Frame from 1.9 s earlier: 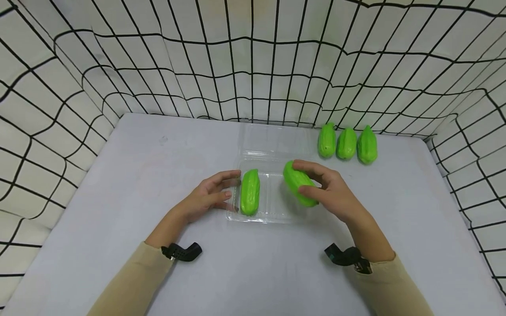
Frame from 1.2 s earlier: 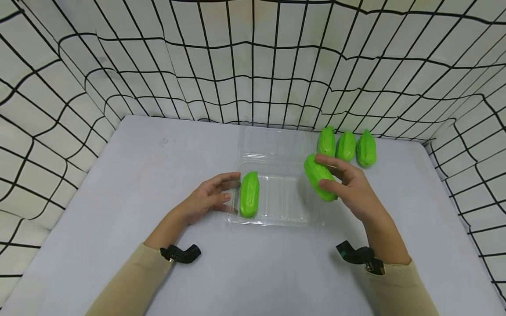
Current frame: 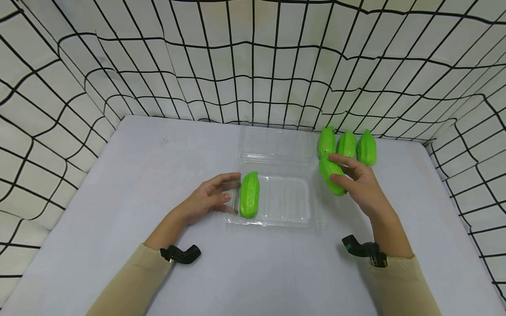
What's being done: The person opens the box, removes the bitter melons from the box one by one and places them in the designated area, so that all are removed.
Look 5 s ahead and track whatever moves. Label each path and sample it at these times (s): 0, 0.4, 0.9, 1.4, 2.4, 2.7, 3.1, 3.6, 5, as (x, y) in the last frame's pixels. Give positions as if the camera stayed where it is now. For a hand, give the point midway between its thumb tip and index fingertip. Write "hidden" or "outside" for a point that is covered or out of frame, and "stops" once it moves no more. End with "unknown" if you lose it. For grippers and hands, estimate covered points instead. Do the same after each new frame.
right hand: (318, 166) (318, 167) (320, 168) (319, 170) (316, 173) (316, 173) (316, 174) (316, 177) (320, 170)

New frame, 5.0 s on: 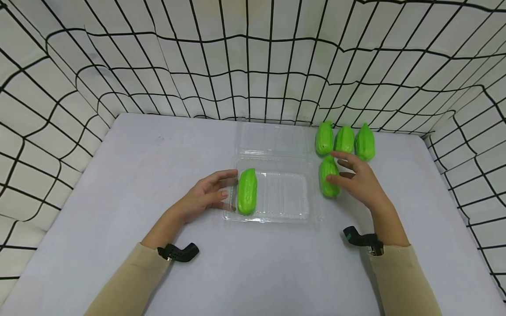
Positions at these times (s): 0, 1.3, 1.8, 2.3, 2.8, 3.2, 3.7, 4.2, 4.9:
right hand: (317, 165) (306, 164) (290, 171) (270, 179) (253, 185) (247, 185) (240, 187) (234, 186) (233, 189)

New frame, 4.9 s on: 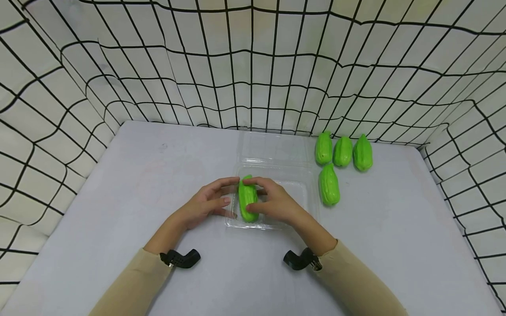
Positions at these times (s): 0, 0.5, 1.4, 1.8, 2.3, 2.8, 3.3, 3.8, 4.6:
green bitter melon: (248, 198) (251, 198) (255, 196) (258, 195) (263, 193) (265, 192) (271, 191) (276, 188) (285, 185)
right hand: (235, 195) (238, 194) (243, 192) (246, 190) (251, 189) (254, 189) (260, 187) (265, 185) (276, 181)

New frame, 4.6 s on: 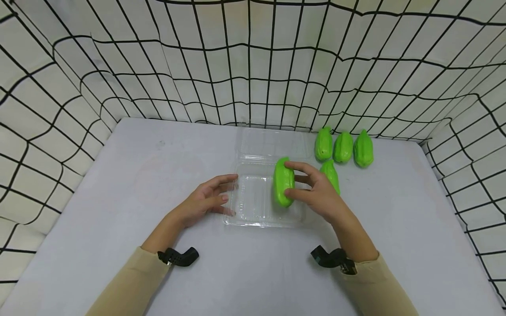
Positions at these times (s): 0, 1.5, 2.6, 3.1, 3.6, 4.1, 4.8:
green bitter melon: (284, 183) (314, 167) (342, 160) (354, 165) (354, 173) (352, 179) (350, 183)
right hand: (275, 178) (307, 162) (335, 155) (347, 159) (343, 168) (340, 173) (336, 179)

